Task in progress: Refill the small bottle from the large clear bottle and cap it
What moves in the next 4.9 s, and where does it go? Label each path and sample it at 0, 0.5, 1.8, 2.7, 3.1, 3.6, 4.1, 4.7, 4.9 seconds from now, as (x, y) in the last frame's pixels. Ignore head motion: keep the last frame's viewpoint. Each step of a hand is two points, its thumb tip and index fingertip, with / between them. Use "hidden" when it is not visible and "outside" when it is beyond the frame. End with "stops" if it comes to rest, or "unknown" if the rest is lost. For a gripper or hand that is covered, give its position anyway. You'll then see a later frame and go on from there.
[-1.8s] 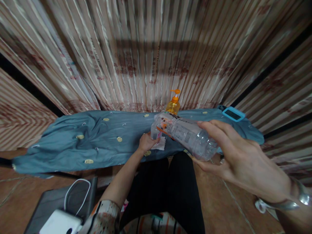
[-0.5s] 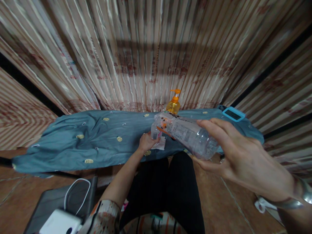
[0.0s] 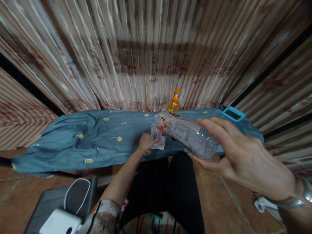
right hand: (199, 153)/(199, 122) (201, 151)/(200, 122) (201, 150)/(199, 118) (201, 150)/(198, 117) (200, 149)/(198, 116) (200, 146)/(198, 114) (199, 146)/(196, 114) stops

